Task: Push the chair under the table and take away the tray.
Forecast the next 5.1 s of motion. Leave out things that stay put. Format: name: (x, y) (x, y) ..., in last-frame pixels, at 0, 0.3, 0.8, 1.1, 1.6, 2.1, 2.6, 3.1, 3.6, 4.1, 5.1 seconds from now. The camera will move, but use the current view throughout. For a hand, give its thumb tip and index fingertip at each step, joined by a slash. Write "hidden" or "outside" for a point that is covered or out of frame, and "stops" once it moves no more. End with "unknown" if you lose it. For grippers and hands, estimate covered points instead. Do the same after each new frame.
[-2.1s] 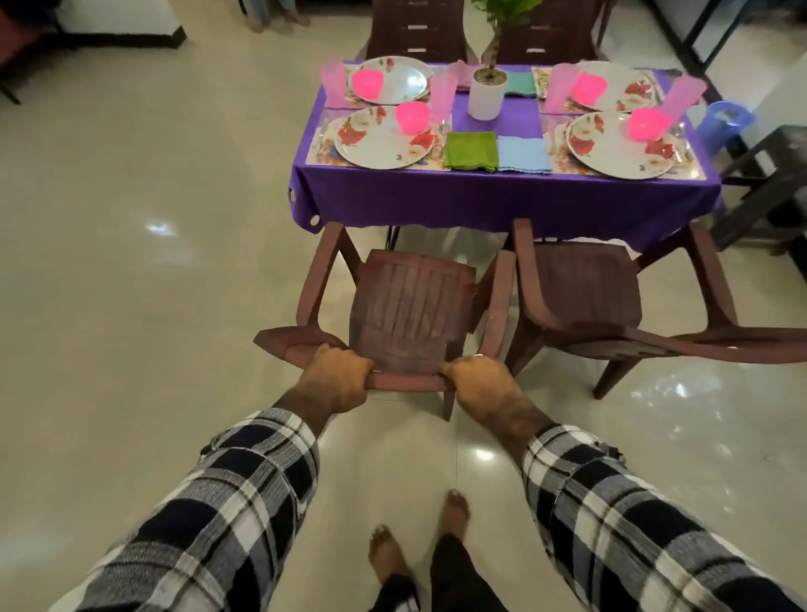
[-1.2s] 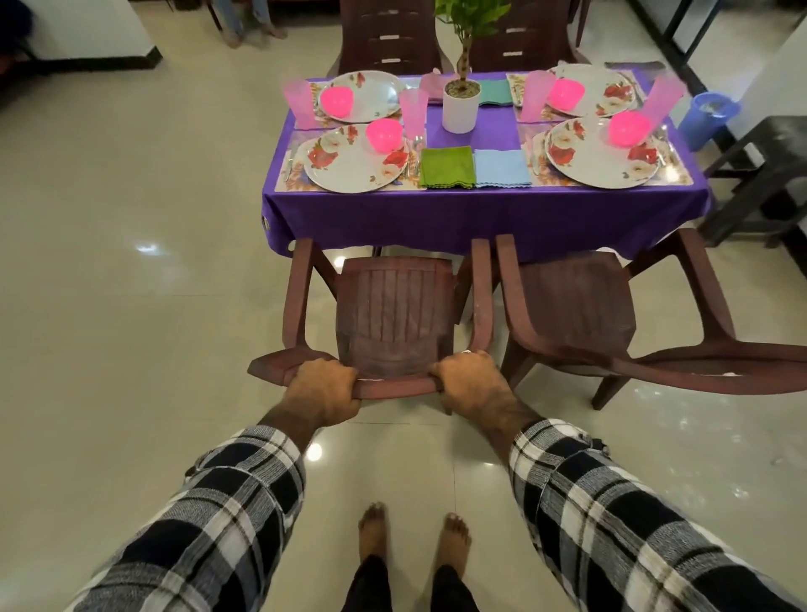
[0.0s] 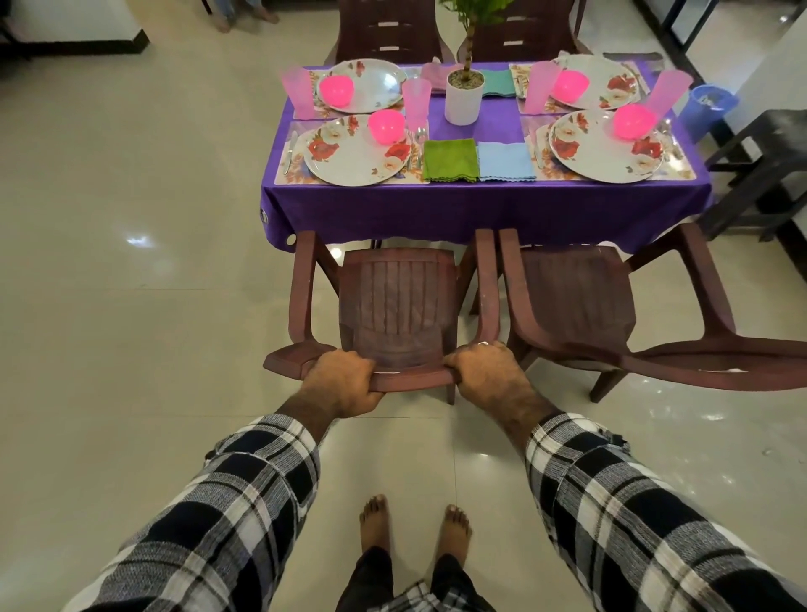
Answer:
brown plastic armchair: (397, 312) (396, 312) (414, 311) stops
left hand: (385, 384)/(364, 375) (403, 399)/(368, 382) (242, 334)/(228, 298) (147, 318)/(141, 285) (137, 223)/(136, 201) (150, 123)/(149, 110) (181, 49)/(181, 32) outside outside outside outside
right hand: (459, 374)/(450, 371) (436, 392)/(441, 370) (279, 330)/(308, 288) (185, 317)/(223, 273) (168, 224)/(202, 199) (174, 131)/(202, 114) (203, 48)/(228, 37) outside outside outside outside

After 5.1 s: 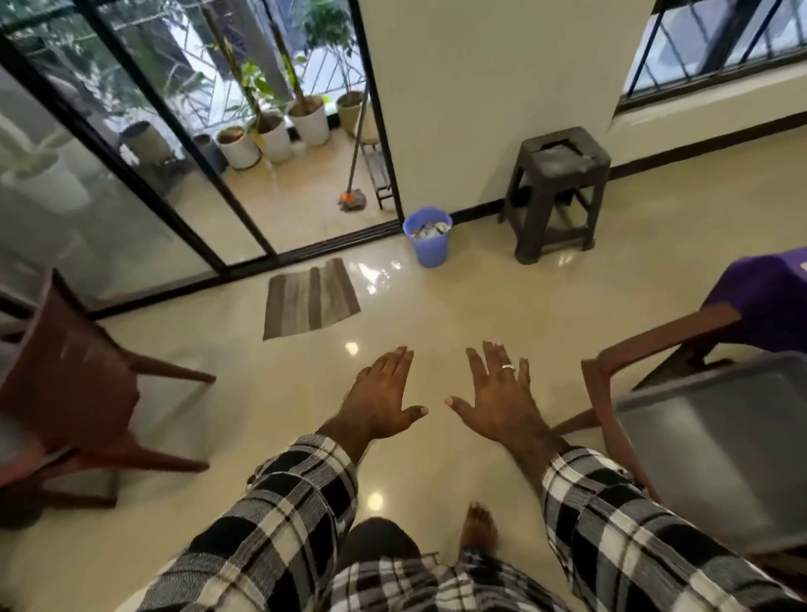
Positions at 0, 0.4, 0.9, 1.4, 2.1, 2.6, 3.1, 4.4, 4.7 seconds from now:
gray plastic tray: (721, 448) (721, 448) (721, 448) (721, 448) (730, 444) (728, 439) (758, 437) (796, 134) (751, 75)
left hand: (427, 404)/(407, 346) (480, 263)/(481, 220) (612, 228)/(646, 196) (728, 308)/(797, 318) (776, 397)/outside (783, 399)/outside (787, 371)/(792, 355) (745, 73)/(715, 96) (697, 29)/(664, 56)
right hand: (449, 396)/(473, 348) (507, 268)/(539, 244) (629, 254)/(677, 258) (716, 331)/(753, 375) (660, 426)/(652, 468) (687, 456)/(681, 471) (742, 472)/(744, 497) outside outside

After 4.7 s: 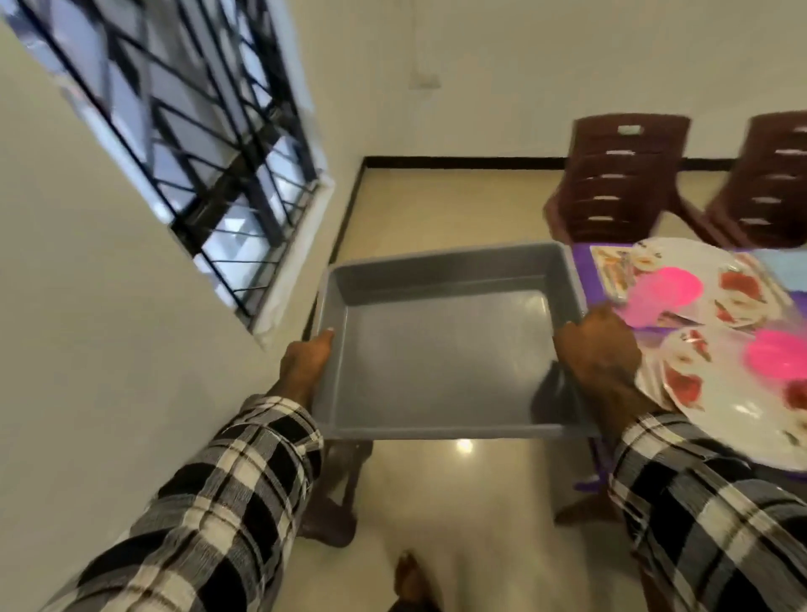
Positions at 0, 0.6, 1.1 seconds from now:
gray plastic tray: (448, 344) (270, 410) (259, 440)
left hand: (333, 327)/(315, 354) (172, 492)/(191, 511) (193, 531)/(212, 531)
right hand: (569, 328)/(594, 324) (317, 346)/(323, 336) (284, 368)/(284, 361)

